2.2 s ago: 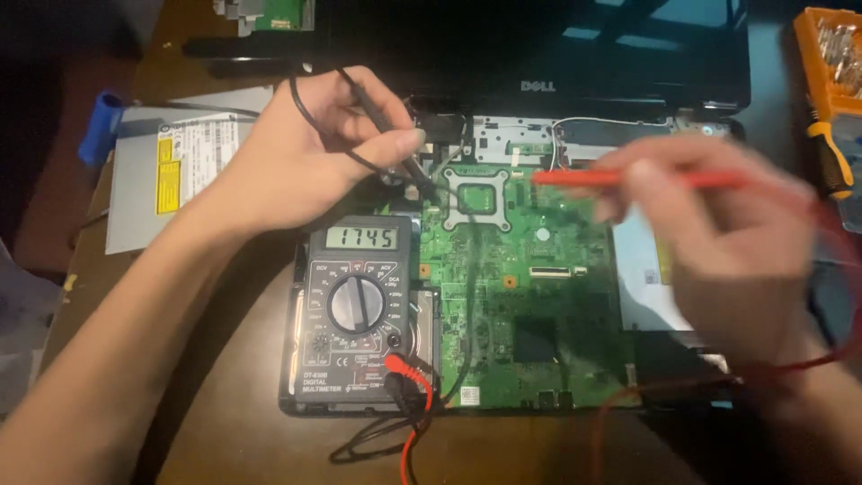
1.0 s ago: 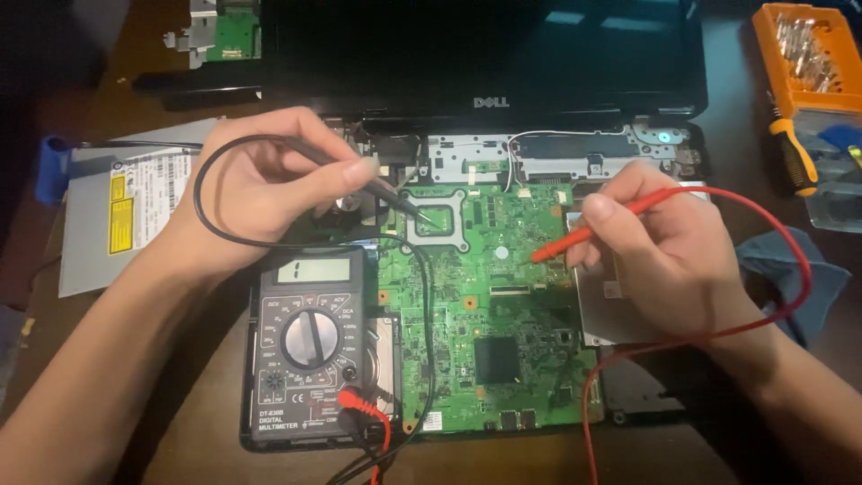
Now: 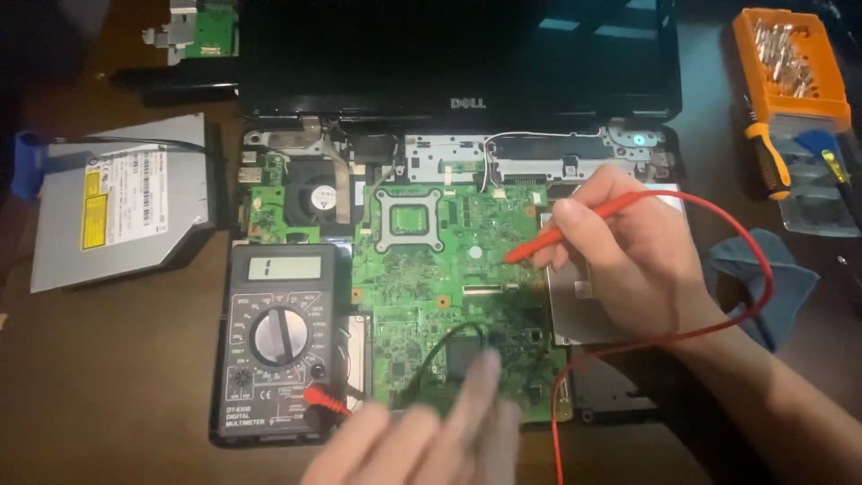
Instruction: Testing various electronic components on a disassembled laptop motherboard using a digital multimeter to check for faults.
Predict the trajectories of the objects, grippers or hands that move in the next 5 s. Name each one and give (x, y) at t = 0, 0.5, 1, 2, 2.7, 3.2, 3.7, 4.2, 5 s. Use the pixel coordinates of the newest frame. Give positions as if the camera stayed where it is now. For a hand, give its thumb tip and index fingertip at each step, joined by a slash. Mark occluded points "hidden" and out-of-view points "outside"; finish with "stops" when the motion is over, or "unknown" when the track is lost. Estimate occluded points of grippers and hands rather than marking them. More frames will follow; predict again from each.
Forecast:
black multimeter probe: (492, 353) (445, 472) (457, 418) (485, 301) (489, 306) stops
left hand: (503, 402)/(487, 359) (427, 484)/(432, 438) outside (490, 357)/(491, 337) (476, 352)/(486, 329) (491, 344)/(497, 323) stops

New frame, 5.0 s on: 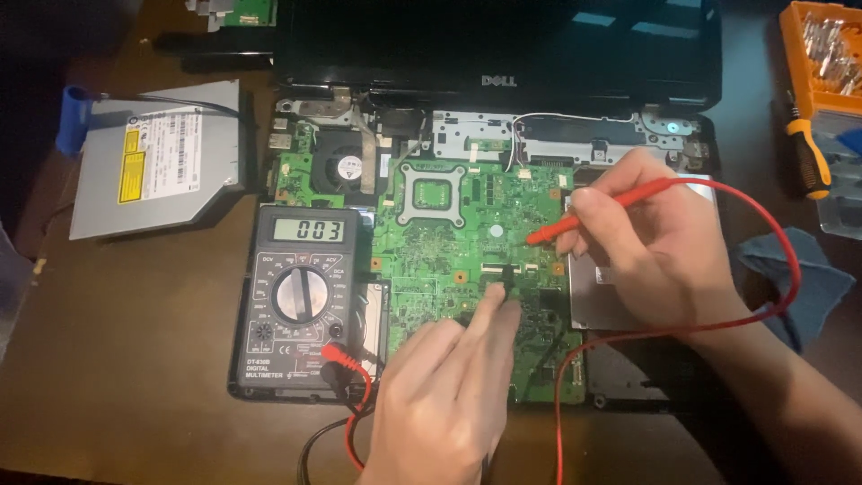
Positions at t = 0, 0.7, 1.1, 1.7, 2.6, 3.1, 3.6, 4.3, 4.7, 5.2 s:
red multimeter probe: (585, 216) (584, 218) (586, 217) (573, 237) (596, 220) (584, 220) (585, 223) (581, 225) (581, 231) (579, 237)
black multimeter probe: (508, 283) (506, 280) (491, 274) (514, 278) (498, 299) (503, 287) stops
left hand: (500, 323)/(507, 305) (499, 336)/(513, 292) (495, 334)/(508, 310) (527, 349)/(530, 313) (498, 339)/(494, 329) (488, 339)/(498, 326) (483, 342)/(499, 315) (478, 334)/(494, 314) (478, 329)/(493, 315) (482, 307)/(496, 313)
right hand: (582, 206)/(591, 211) (582, 205)/(590, 211) (585, 205)/(588, 212) (573, 232)/(569, 249) (597, 198)/(594, 218) (586, 205)/(584, 215) (586, 207)/(586, 223) (583, 210)/(580, 224) (578, 219)/(579, 231) (567, 229)/(573, 243)

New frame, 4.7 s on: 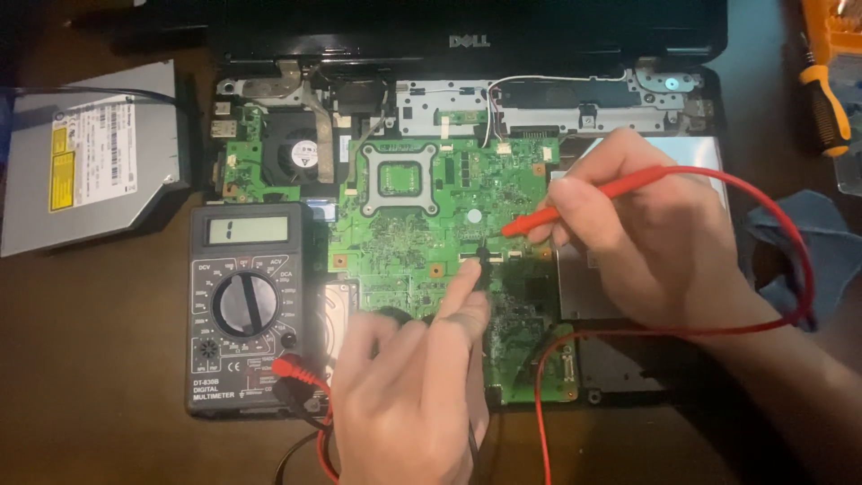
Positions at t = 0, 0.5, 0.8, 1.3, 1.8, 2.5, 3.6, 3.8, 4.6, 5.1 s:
left hand: (459, 322)/(472, 309) (460, 300)/(474, 307) (458, 296)/(472, 307) (464, 294)/(483, 297) (462, 303)/(481, 311) (451, 321)/(472, 311) (456, 303)/(474, 303) (455, 302)/(475, 301) (460, 305)/(474, 305) (448, 304)/(464, 307)
right hand: (568, 192)/(570, 206) (557, 205)/(564, 220) (560, 205)/(560, 222) (572, 198)/(571, 208) (570, 197)/(559, 227) (593, 197)/(577, 214) (565, 216)/(554, 241) (565, 221)/(558, 235) (563, 223)/(558, 240) (570, 219)/(561, 233)

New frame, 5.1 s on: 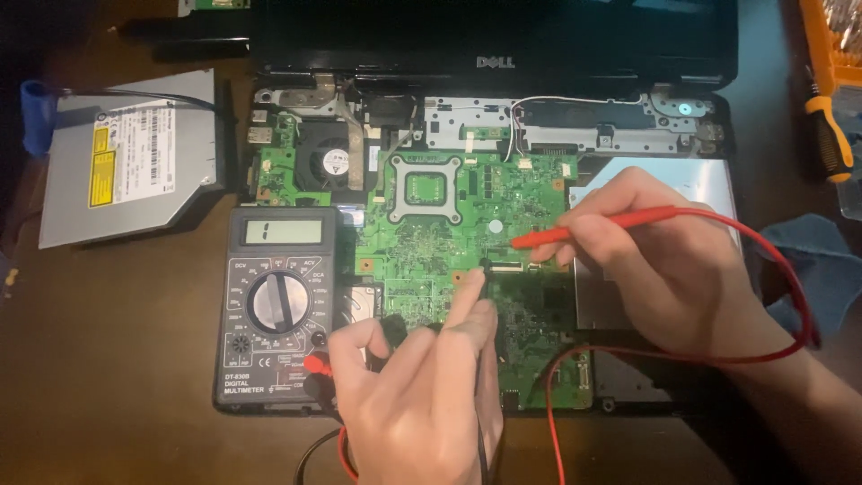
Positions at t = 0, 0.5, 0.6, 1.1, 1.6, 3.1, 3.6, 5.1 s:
red multimeter probe: (585, 229) (580, 232) (580, 232) (579, 233) (653, 188) (629, 203) stops
black multimeter probe: (486, 279) (487, 276) (487, 277) (487, 278) (491, 282) (536, 297) stops
left hand: (465, 309)/(482, 312) (468, 304)/(482, 306) (466, 307)/(484, 310) (468, 311)/(487, 314) (470, 323)/(492, 316) (514, 328)/(521, 333) (517, 323)/(528, 324) (525, 325)/(528, 318)
right hand: (584, 231)/(574, 245) (576, 236)/(569, 247) (576, 237)/(565, 248) (573, 236)/(565, 253) (663, 169)/(644, 188) (626, 179)/(625, 210) (627, 179)/(624, 211) (626, 174)/(617, 212)

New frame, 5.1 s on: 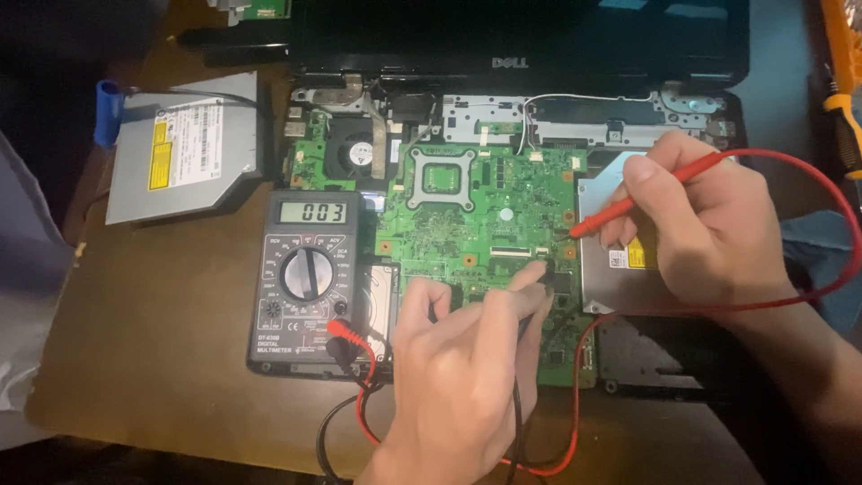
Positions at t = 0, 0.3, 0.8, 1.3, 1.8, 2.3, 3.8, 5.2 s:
black multimeter probe: (545, 282) (546, 281) (552, 282) (544, 262) (547, 266) (552, 265) (558, 272) (559, 264)
left hand: (531, 306)/(532, 296) (525, 308)/(533, 299) (538, 300)/(536, 294) (527, 281)/(526, 277) (527, 288)/(521, 285) (529, 284)/(527, 278) (544, 296)/(549, 293) (547, 286)/(542, 276)
right hand: (637, 168)/(628, 205) (632, 172)/(632, 204) (652, 166)/(641, 196) (637, 174)/(636, 198) (637, 175)/(634, 198) (634, 169)/(630, 196) (604, 203)/(608, 211) (599, 205)/(605, 217)

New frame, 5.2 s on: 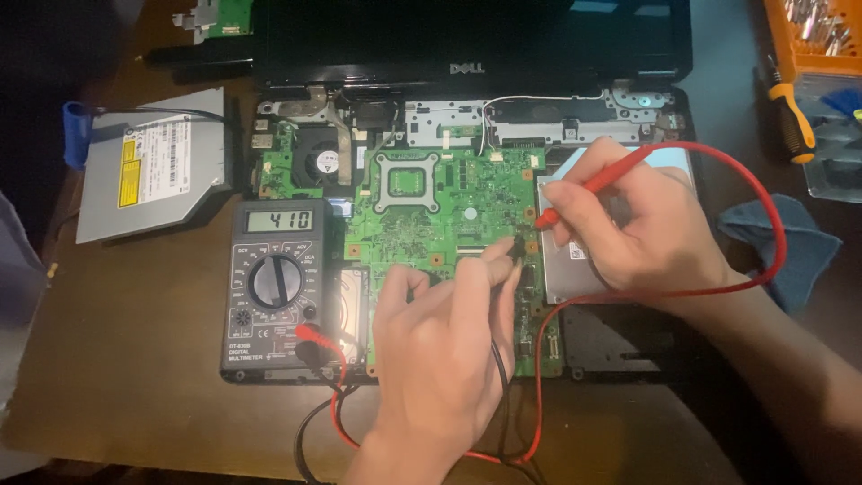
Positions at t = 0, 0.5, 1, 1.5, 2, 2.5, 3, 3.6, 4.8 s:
red multimeter probe: (590, 189) (589, 189) (592, 190) (592, 192) (591, 193) (589, 193) (590, 193) (591, 193) (610, 187)
left hand: (507, 274)/(500, 264) (502, 273)/(495, 269) (501, 272)/(494, 268) (503, 275)/(496, 268) (503, 277)/(499, 263) (504, 273)/(493, 269) (503, 275)/(493, 271) (505, 276)/(495, 266) (515, 296)/(502, 255)
right hand: (555, 196)/(562, 207) (557, 198)/(563, 212) (559, 202)/(562, 217) (558, 205)/(562, 222) (557, 204)/(560, 220) (556, 203)/(559, 221) (555, 205)/(558, 218) (556, 201)/(561, 224) (586, 183)/(583, 192)

